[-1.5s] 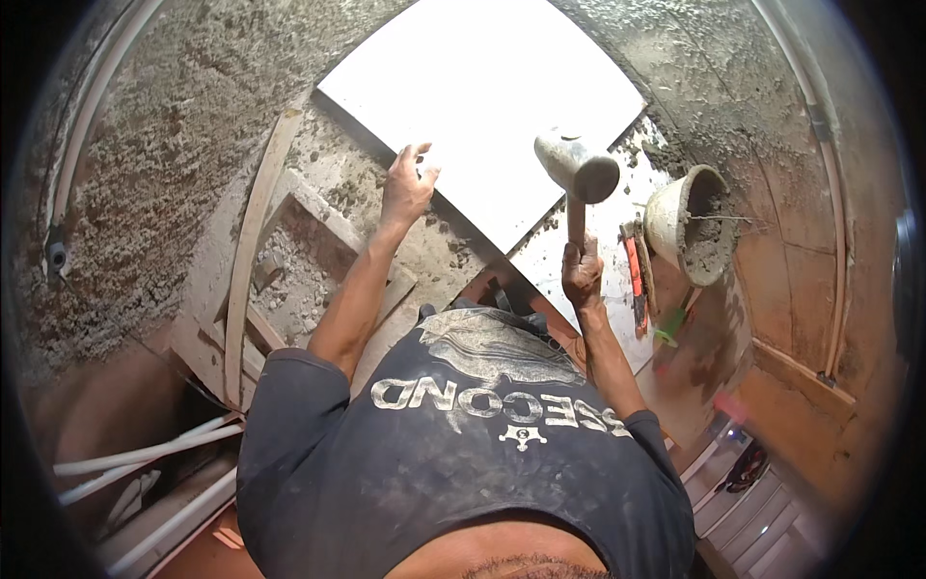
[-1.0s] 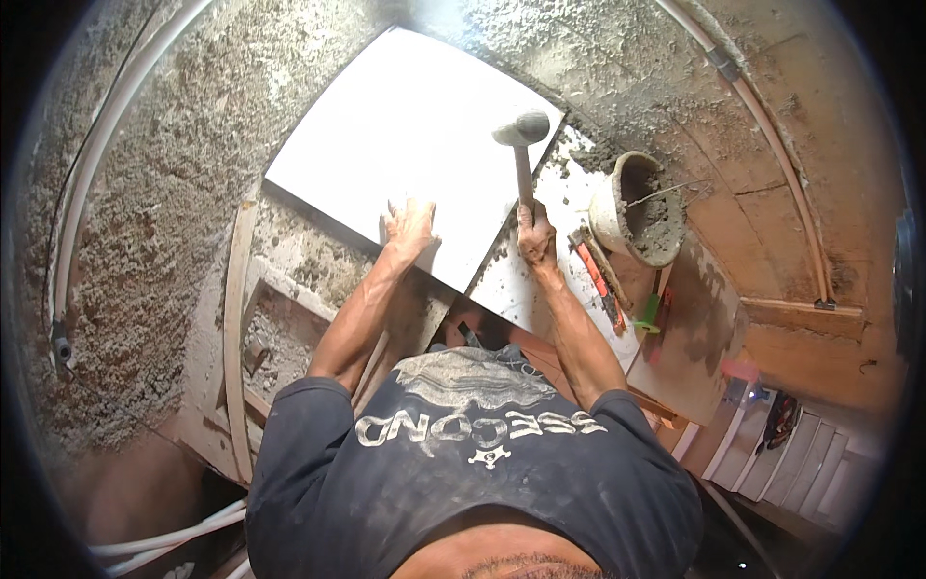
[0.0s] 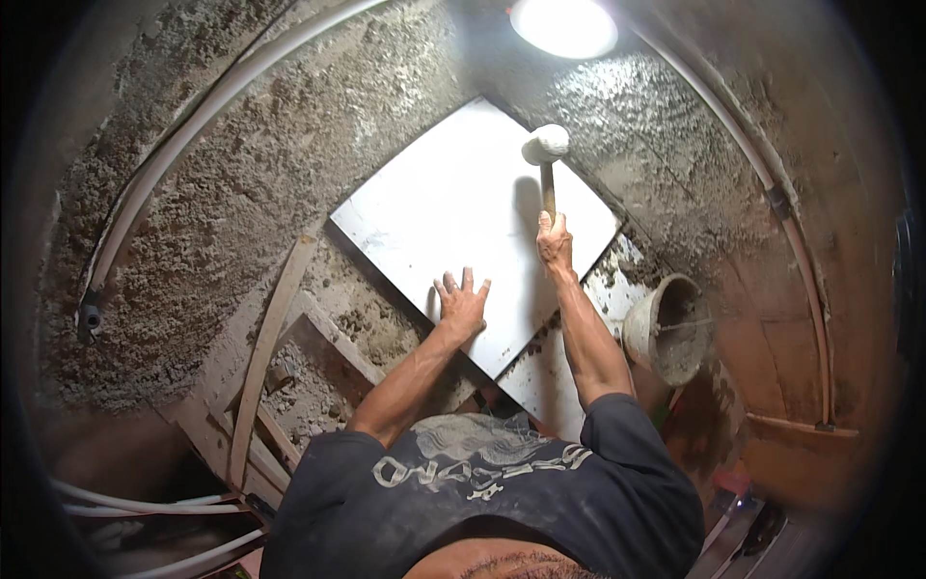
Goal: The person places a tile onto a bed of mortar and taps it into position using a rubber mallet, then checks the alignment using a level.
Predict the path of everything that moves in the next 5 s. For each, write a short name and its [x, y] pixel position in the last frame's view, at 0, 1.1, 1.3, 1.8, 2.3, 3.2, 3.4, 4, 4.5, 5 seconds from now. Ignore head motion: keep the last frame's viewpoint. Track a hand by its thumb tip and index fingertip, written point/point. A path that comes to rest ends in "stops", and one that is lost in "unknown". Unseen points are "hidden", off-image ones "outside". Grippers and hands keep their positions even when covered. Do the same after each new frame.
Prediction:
rubber mallet with wooden handle: [547, 159] [451, 165] [424, 175] [491, 160] [595, 183] [571, 249] [550, 278] [527, 314] [544, 314] [532, 327]
left hand: [479, 320]/[486, 278] [480, 310]/[488, 295] [480, 312]/[488, 277] [482, 316]/[488, 280] [484, 320]/[491, 276] [482, 322]/[488, 277] [483, 321]/[488, 274] [447, 306]/[435, 287] [466, 345]/[460, 346] [465, 340]/[460, 350]
right hand: [544, 215]/[550, 220] [467, 217]/[478, 222] [450, 229]/[462, 233] [499, 216]/[508, 226] [578, 239]/[583, 246] [573, 309]/[576, 314] [561, 330]/[569, 332] [537, 368]/[545, 372] [541, 366]/[549, 366] [539, 384]/[540, 385]

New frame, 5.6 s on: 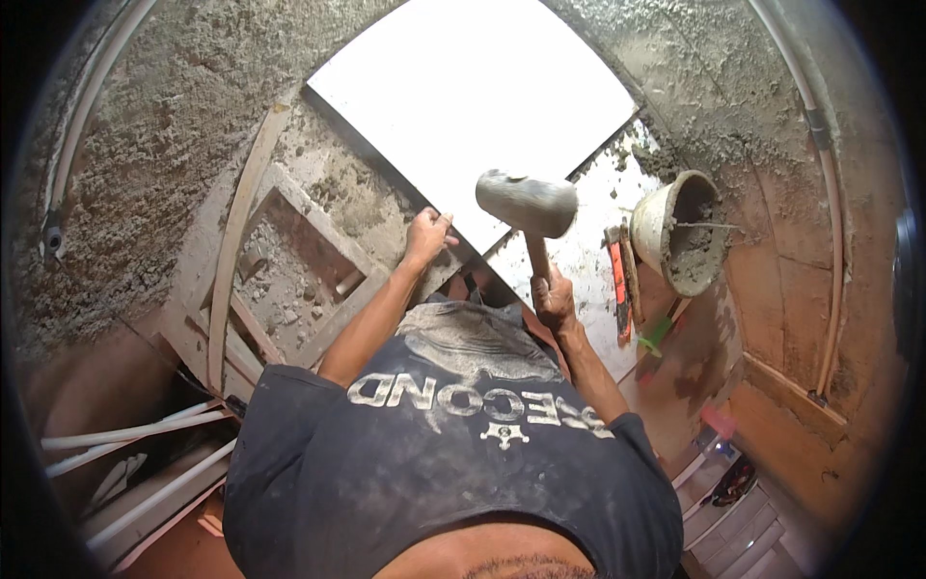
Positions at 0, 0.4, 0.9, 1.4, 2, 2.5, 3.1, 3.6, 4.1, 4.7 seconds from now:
rubber mallet with wooden handle: [531, 221] [507, 210] [494, 158] [452, 117] [499, 181] [551, 208] [530, 240] [521, 237] [524, 233] [531, 237]
right hand: [531, 277]/[537, 279] [523, 262]/[534, 268] [506, 216]/[512, 220] [469, 176]/[481, 187] [511, 237]/[519, 241] [538, 270]/[536, 268] [525, 297]/[523, 296] [523, 296]/[528, 297] [524, 291]/[530, 295] [536, 306]/[532, 315]

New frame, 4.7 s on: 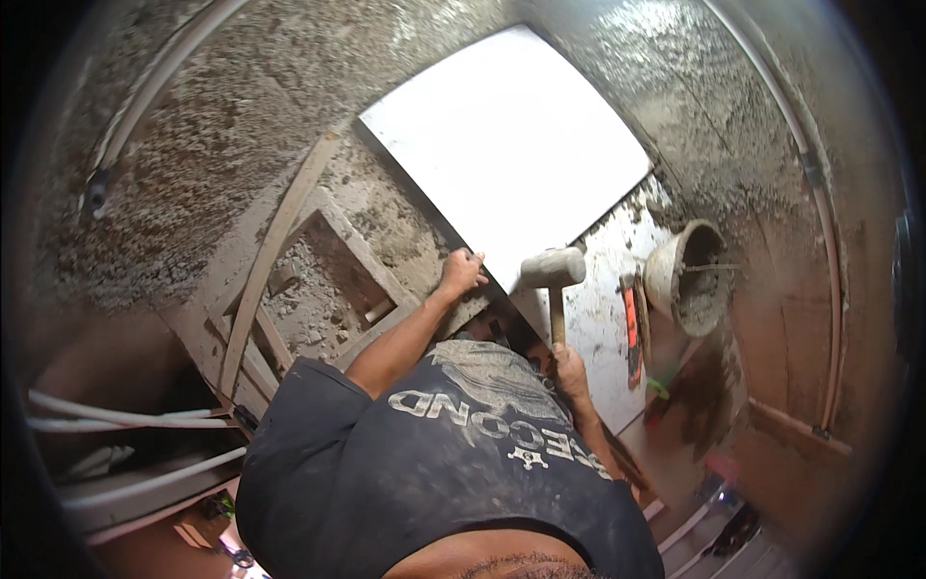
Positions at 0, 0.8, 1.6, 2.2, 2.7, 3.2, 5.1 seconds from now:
rubber mallet with wooden handle: [554, 282] [564, 319] [600, 187] [631, 130] [641, 150] [641, 159] [608, 179]
right hand: [555, 346]/[550, 355] [584, 341]/[570, 348] [600, 251]/[613, 247] [615, 190]/[625, 190] [625, 199]/[628, 207] [618, 221]/[624, 225] [594, 235]/[598, 245]

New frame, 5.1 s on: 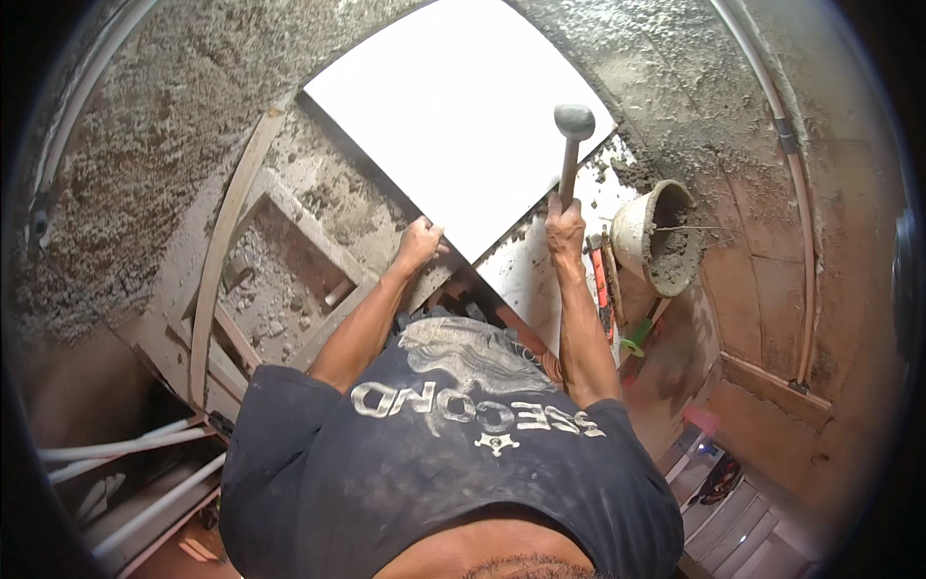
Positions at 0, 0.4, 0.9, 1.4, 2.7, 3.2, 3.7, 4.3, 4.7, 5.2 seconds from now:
rubber mallet with wooden handle: [573, 139] [606, 120] [602, 129] [578, 151] [530, 223] [524, 246] [506, 265] [524, 225] [554, 172] [494, 213]
left hand: [444, 225]/[438, 235] [442, 228]/[439, 238] [450, 212]/[437, 219] [445, 163]/[460, 118] [443, 161]/[460, 116] [444, 160]/[458, 116] stops
right hand: [559, 197]/[564, 206] [570, 173]/[573, 186] [576, 187]/[577, 202] [553, 212]/[559, 216] [533, 278]/[545, 279] [530, 304]/[542, 298] [517, 310]/[530, 307] [524, 269]/[532, 272] [539, 235]/[530, 250] [503, 265]/[508, 270]

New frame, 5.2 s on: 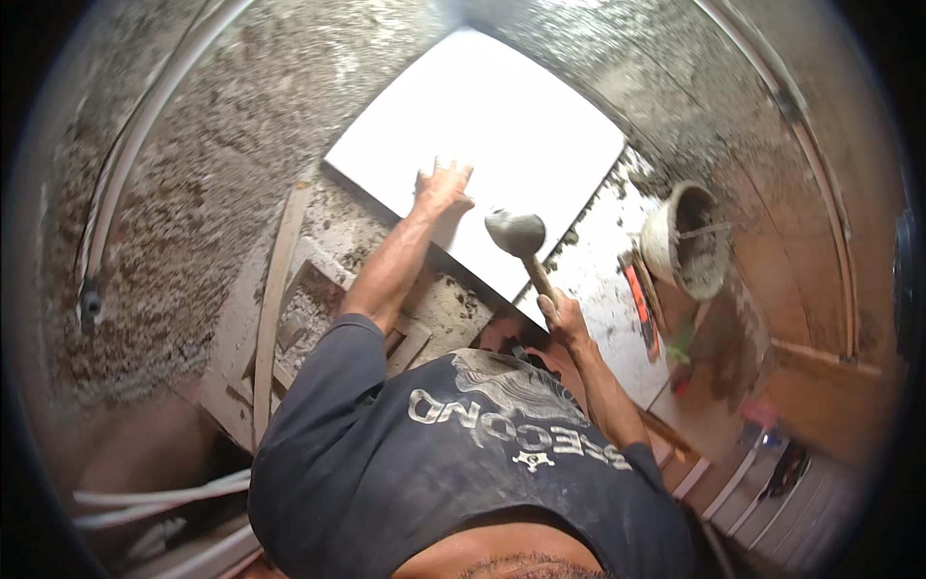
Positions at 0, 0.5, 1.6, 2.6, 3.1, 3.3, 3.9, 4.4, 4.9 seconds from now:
rubber mallet with wooden handle: [524, 248] [532, 237] [533, 222] [553, 208] [553, 182] [538, 195] [559, 218] [547, 255] [541, 261]
left hand: [470, 207]/[472, 165] [448, 220]/[434, 203] [470, 251]/[466, 263] [473, 256]/[470, 270] [461, 198]/[447, 181] [470, 194]/[461, 171] stops
right hand: [539, 296]/[546, 299] [549, 288]/[555, 296] [581, 273]/[590, 272] [598, 255]/[606, 260] [593, 246]/[601, 247] [585, 244]/[595, 244] [586, 269]/[588, 269] [576, 287]/[581, 286] [572, 291]/[579, 291]

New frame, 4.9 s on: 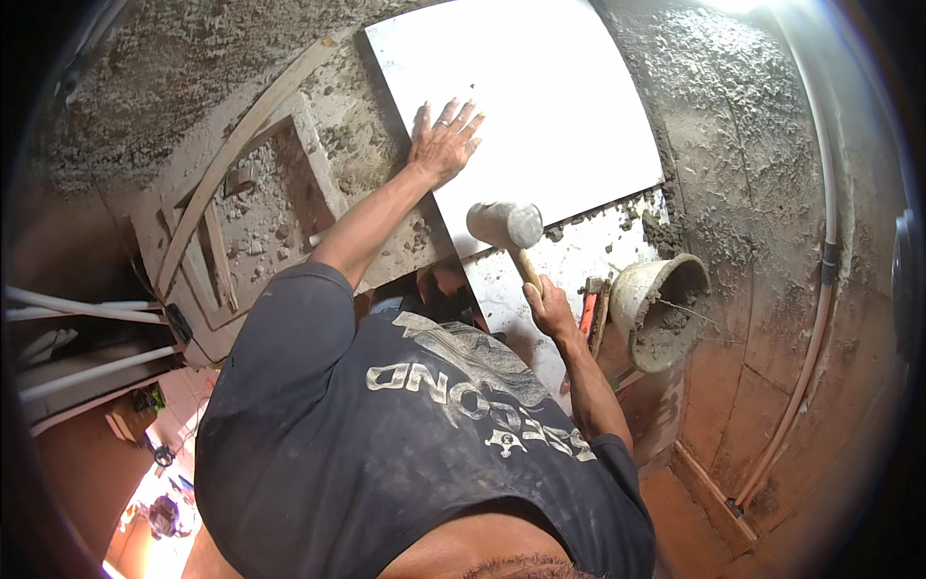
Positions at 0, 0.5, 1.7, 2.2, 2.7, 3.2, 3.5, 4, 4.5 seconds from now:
rubber mallet with wooden handle: [512, 239] [508, 244] [546, 198] [573, 164] [533, 325] [513, 301] [514, 315] [525, 263] [565, 204]
left hand: [477, 141]/[482, 113] [476, 141]/[481, 114] [464, 138]/[469, 112] [457, 125]/[464, 98] [454, 125]/[462, 100] [447, 147]/[453, 120] [424, 207]/[418, 177] [455, 230]/[444, 227] [457, 235]/[443, 234]
right hand: [525, 285]/[532, 288] [518, 290]/[523, 293] [543, 248]/[549, 249] [550, 232]/[545, 239] [505, 375]/[520, 375] [492, 359]/[503, 354] [492, 366]/[496, 361] [506, 321]/[510, 322] [552, 271]/[558, 266]

